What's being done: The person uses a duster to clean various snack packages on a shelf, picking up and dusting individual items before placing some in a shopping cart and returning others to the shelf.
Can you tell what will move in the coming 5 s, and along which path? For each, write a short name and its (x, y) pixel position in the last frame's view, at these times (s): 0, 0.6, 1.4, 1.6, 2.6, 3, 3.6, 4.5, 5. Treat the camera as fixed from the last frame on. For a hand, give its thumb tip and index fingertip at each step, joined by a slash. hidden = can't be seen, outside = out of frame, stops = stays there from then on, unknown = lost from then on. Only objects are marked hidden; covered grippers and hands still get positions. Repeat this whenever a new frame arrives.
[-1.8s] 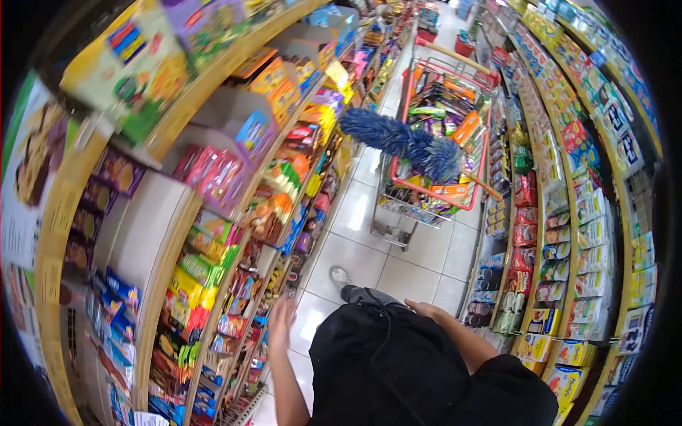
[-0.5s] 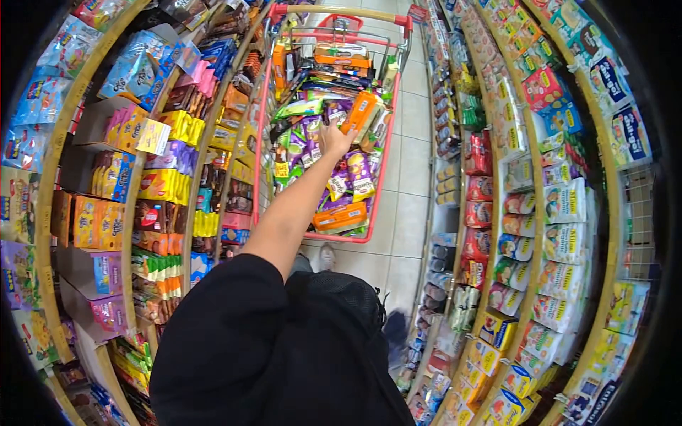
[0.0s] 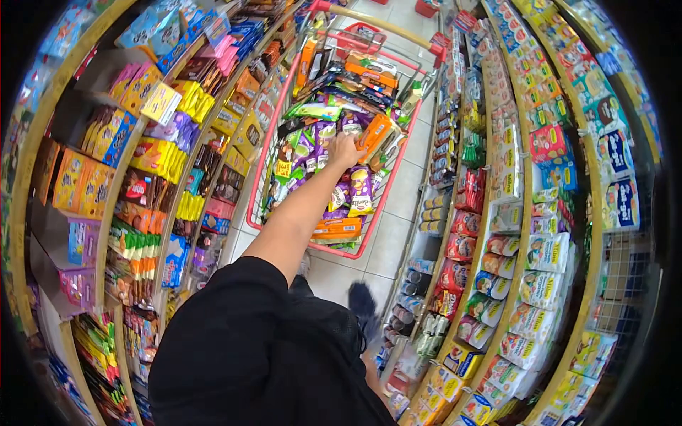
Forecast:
blue feather duster: (363, 311) (335, 329) (286, 355) (232, 397) outside outside outside outside outside
orange and cream Go Potato snack pack: (375, 136) (221, 296) outside outside outside stops
left hand: (364, 153)/(353, 138) (216, 283)/(232, 264) outside/(249, 419) outside outside outside outside outside outside
right hand: (367, 344)/(372, 351) (364, 256)/(364, 261) (311, 371)/(318, 372) (275, 414)/(267, 405) outside outside outside outside outside

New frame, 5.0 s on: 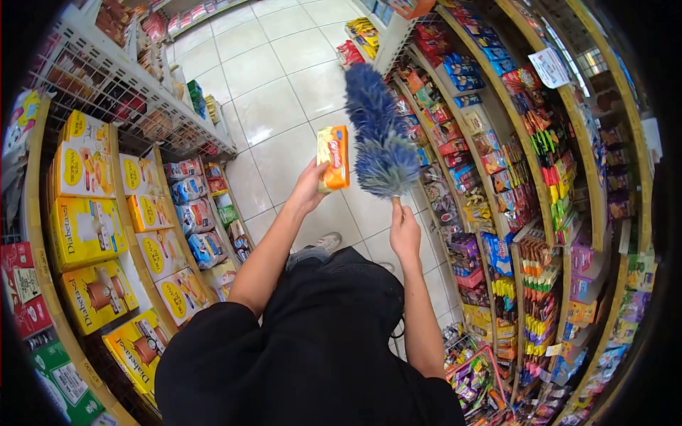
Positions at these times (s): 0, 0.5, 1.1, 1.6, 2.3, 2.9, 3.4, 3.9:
blue feather duster: (383, 149) (389, 144) (379, 165) (396, 166) (401, 166) (404, 165) (405, 184) (402, 164)
orange and cream Go Potato snack pack: (334, 158) (343, 169) (344, 169) (357, 172) (356, 153) (369, 174) (340, 140) (343, 132)
left hand: (329, 161)/(334, 154) (332, 169)/(343, 176) (345, 152)/(361, 155) (352, 160)/(362, 159) (364, 152)/(369, 152) (361, 189)/(365, 153) (343, 162)/(330, 129) (337, 132)/(350, 135)
right hand: (397, 208)/(397, 215) (404, 210)/(404, 218) (394, 240)/(397, 244) (403, 227)/(404, 232) (409, 239)/(410, 244) (430, 233)/(429, 238) (424, 246)/(425, 252) (414, 232)/(413, 238)

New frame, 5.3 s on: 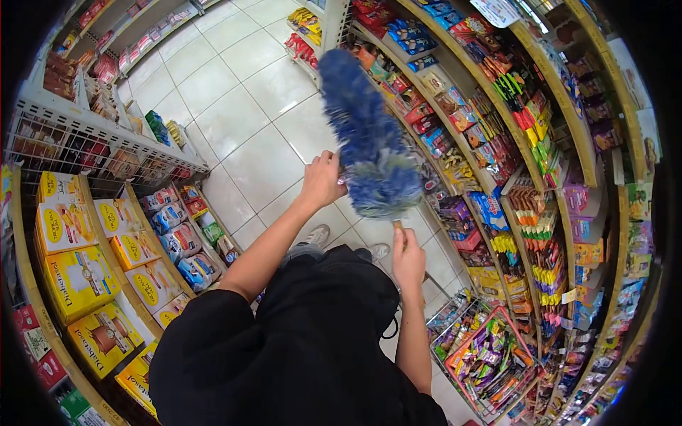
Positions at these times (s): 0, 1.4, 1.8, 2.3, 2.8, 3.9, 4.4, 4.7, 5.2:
blue feather duster: (374, 154) (496, 326) (492, 326) (495, 321) stops
orange and cream Go Potato snack pack: hidden (344, 216) (462, 213) (520, 284) (517, 263) (534, 221) (527, 224) (534, 220) (533, 221)
left hand: (337, 184)/(339, 153) (358, 220)/(338, 213) (472, 226)/(463, 203) (515, 287)/(543, 267) (506, 244)/(508, 228) (533, 224)/(528, 224) (527, 229)/(517, 229) (537, 227)/(527, 226) (534, 228)/(527, 229)
right hand: (400, 231)/(402, 235) (470, 362)/(474, 363) (468, 363)/(472, 366) (529, 306)/(534, 303) (540, 265)/(538, 259) (533, 238)/(534, 238) (529, 242)/(528, 240) (538, 237)/(536, 236) (538, 234)/(532, 235)

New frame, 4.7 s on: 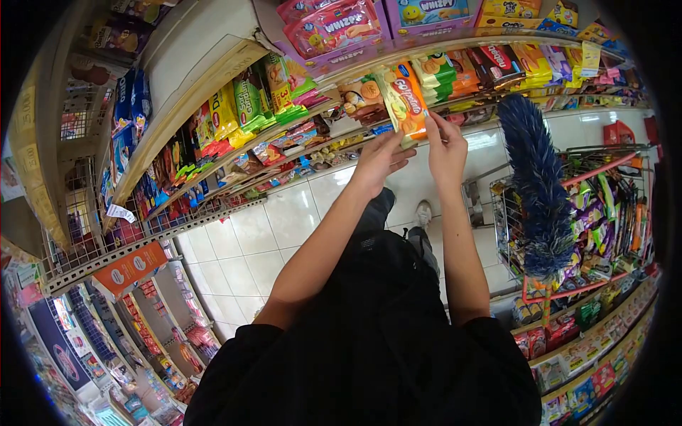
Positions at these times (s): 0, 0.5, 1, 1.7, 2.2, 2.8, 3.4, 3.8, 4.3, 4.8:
blue feather duster: (542, 204) (542, 204) (542, 204) (542, 204) (538, 210) (546, 218) (504, 344) (510, 341) (518, 338) (556, 297)
orange and cream Go Potato snack pack: (538, 285) (538, 285) (538, 285) (538, 285) (538, 285) (538, 285) (538, 285) (538, 285) (541, 286) (562, 281)
left hand: (401, 131)/(403, 134) (403, 139)/(407, 141) (396, 138)/(402, 142) (398, 137)/(402, 139) (349, 242)/(346, 243) (382, 191)/(379, 188) (436, 226)/(427, 224) (557, 269)/(555, 253) (535, 274)/(545, 269) (553, 279)/(557, 281)
right hand: (429, 121)/(431, 114) (422, 124)/(427, 121) (426, 133)/(425, 135) (412, 139)/(409, 143) (548, 308)/(555, 307) (537, 295)/(540, 297) (458, 352)/(452, 351) (457, 347)/(451, 347) (484, 346)/(475, 346) (543, 317)/(534, 317)

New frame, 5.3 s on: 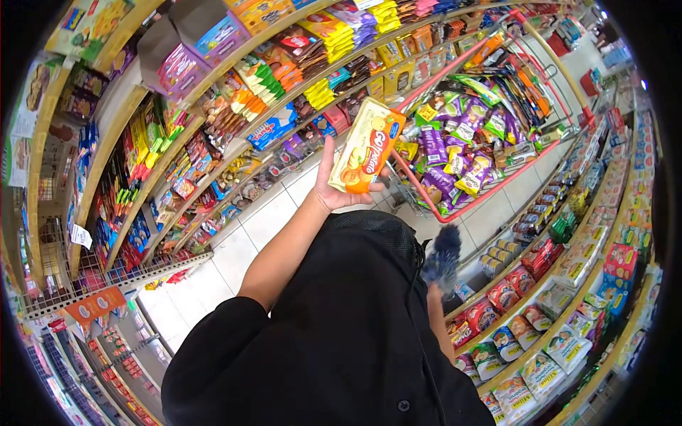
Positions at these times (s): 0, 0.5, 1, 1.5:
blue feather duster: (441, 266) (396, 265) (244, 222) (196, 290)
orange and cream Go Potato snack pack: (367, 146) (273, 159) (225, 245) hidden
left hand: (331, 140)/(380, 148) (259, 156)/(290, 149) (219, 244)/(229, 235) (200, 296)/(201, 284)
right hand: (433, 276)/(429, 284) (403, 293)/(407, 302) (274, 234)/(286, 232) (207, 287)/(215, 279)

